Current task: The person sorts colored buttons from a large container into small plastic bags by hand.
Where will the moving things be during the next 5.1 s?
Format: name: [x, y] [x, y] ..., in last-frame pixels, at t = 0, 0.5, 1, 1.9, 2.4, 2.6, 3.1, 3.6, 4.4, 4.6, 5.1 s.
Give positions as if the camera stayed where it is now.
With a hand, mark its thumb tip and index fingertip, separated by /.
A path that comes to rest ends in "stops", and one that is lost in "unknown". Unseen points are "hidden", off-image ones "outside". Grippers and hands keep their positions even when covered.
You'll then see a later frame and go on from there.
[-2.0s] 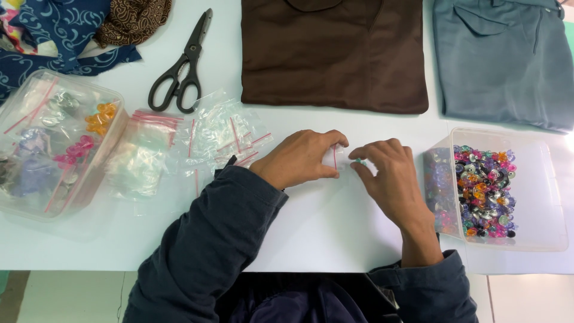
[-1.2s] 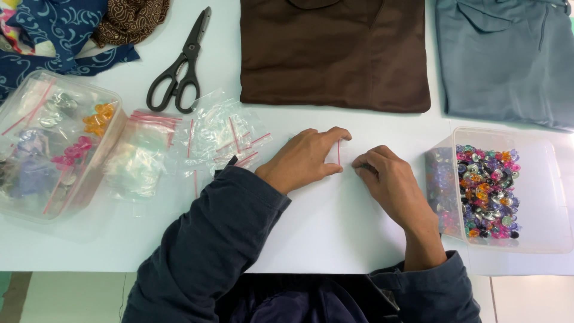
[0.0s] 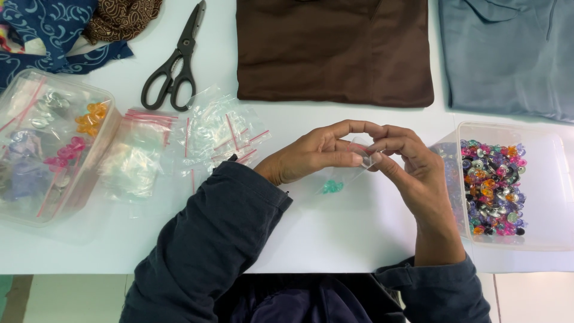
small clear zip bag with teal buttons: [350, 170] [360, 143] [378, 144] [364, 139] [370, 137] [365, 134] [365, 129] [372, 149] [357, 135] [359, 143] [362, 153]
left hand: [366, 159]/[383, 127] [354, 138]/[355, 138] [363, 162]/[357, 155] [358, 151]/[348, 160] [361, 154]/[353, 153] [359, 155]/[352, 154] [360, 148]/[353, 150] [366, 154]/[361, 149] [362, 156]/[358, 150] [368, 160]/[364, 143] [361, 172]/[358, 140]
right hand: [369, 157]/[369, 150] [371, 149]/[376, 136] [362, 156]/[361, 158] [370, 151]/[366, 159] [367, 155]/[366, 161] [367, 151]/[365, 161] [367, 145]/[364, 140] [370, 150]/[368, 148] [366, 150]/[361, 152] [368, 151]/[361, 151] [354, 167]/[354, 165]

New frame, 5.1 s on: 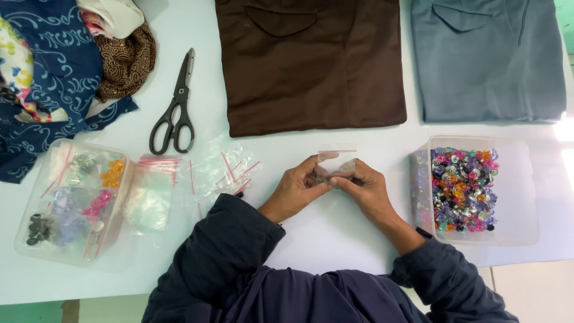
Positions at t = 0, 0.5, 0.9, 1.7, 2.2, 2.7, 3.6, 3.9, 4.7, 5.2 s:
small clear zip bag with teal buttons: [335, 167] [338, 167] [334, 170] [343, 184] [349, 186] [334, 164] [341, 172] [343, 177] [332, 176] [340, 184]
left hand: [334, 185]/[332, 156] [332, 187]/[326, 154] [334, 184]/[332, 162] [337, 196]/[337, 160] [337, 201]/[338, 163] [328, 182]/[320, 148] [336, 189]/[329, 154] [337, 193]/[333, 157] [328, 174]/[327, 174] [340, 187]/[339, 186]
right hand: [329, 180]/[330, 178] [338, 180]/[338, 175] [341, 180]/[340, 173] [338, 181]/[340, 173] [326, 186]/[331, 182] [328, 187]/[331, 177] [332, 185]/[333, 179] [342, 174]/[344, 173] [347, 172]/[339, 184] [335, 183]/[337, 179]

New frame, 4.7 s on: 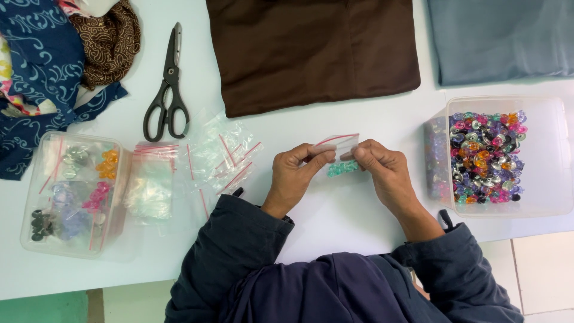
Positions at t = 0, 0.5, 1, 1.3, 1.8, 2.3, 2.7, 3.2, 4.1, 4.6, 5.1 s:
small clear zip bag with teal buttons: [340, 155] [348, 163] [354, 170] [359, 170] [346, 148] [350, 151] [358, 169] [354, 168] [350, 163] [350, 162] [347, 158]
left hand: [335, 153]/[334, 153] [348, 166]/[347, 165] [351, 174]/[350, 172] [354, 178]/[352, 180] [345, 168]/[343, 169] [346, 171]/[341, 170] [354, 184]/[347, 183] [358, 176]/[351, 182] [349, 169]/[345, 176] [351, 170]/[349, 172] [347, 168]/[346, 168]
right hand: [356, 149]/[348, 163] [343, 162]/[345, 158] [346, 161]/[347, 158] [357, 152]/[357, 151] [345, 165]/[344, 158] [344, 169]/[345, 159] [356, 159]/[357, 152] [346, 166]/[347, 161] [357, 156]/[357, 159] [371, 149]/[363, 157] [352, 163]/[353, 165]

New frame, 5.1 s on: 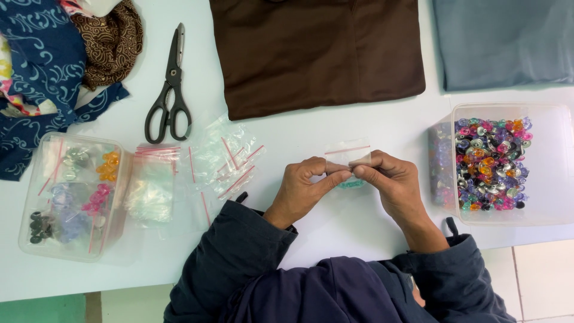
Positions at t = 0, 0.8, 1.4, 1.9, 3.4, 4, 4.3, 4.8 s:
left hand: [350, 175]/[348, 174] [342, 168]/[341, 164] [341, 167]/[342, 162] [337, 167]/[339, 161] [346, 177]/[346, 168] [340, 171]/[338, 161] [344, 176]/[343, 172] [342, 174]/[340, 170]
right hand: [354, 168]/[355, 171] [354, 174]/[352, 173] [367, 162]/[363, 162] [376, 160]/[372, 154] [362, 164]/[359, 166] [367, 165]/[364, 166] [357, 171]/[355, 171] [361, 167]/[361, 167]

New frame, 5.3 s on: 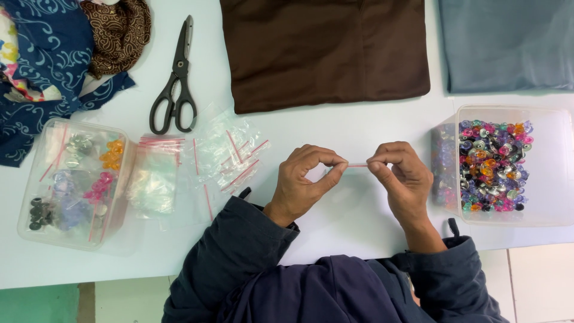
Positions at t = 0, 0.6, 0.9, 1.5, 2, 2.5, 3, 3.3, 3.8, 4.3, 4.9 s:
small clear zip bag with teal buttons: [355, 165] [356, 165] [350, 168] [353, 169] [352, 170] [353, 168] [355, 172] [347, 173] [349, 176] [347, 174] [341, 171]
right hand: [371, 161]/[370, 160] [376, 162]/[374, 163] [366, 165]/[365, 167] [370, 164]/[371, 164] [371, 164]/[370, 163] [373, 163]/[369, 163] [343, 179]/[345, 175] [333, 183]/[333, 180] [327, 187]/[331, 183] [328, 185]/[329, 180] [336, 179]/[337, 181]

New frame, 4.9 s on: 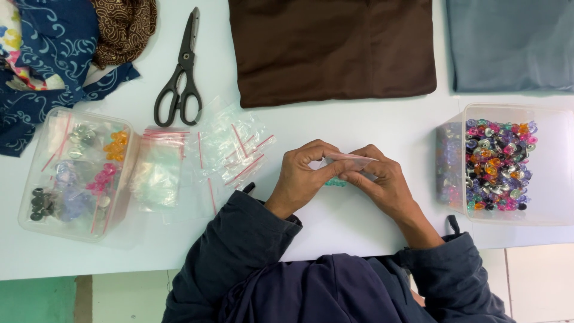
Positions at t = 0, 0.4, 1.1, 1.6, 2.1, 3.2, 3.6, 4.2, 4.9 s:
small clear zip bag with teal buttons: [346, 168] [346, 167] [348, 163] [343, 161] [280, 175] [51, 181] [56, 181] [57, 176] [57, 176]
empty clear zip bag with red strip: [195, 196] [195, 196] [195, 196] [195, 196] [195, 196] [195, 196] [195, 196] [195, 196] [227, 191]
left hand: [351, 164]/[345, 164] [351, 163]/[347, 161] [354, 167]/[349, 167] [347, 158]/[344, 154] [249, 172]/[256, 166] [102, 216]/[76, 211] [124, 199]/[93, 196] [117, 253]/[98, 245] [174, 229]/[133, 212]
right hand: [340, 176]/[342, 178] [338, 181]/[340, 176] [338, 173]/[336, 169] [334, 175]/[337, 176] [300, 179]/[299, 189] [61, 182]/[59, 183] [57, 180]/[38, 184] [148, 240]/[141, 232] [195, 211]/[195, 211]

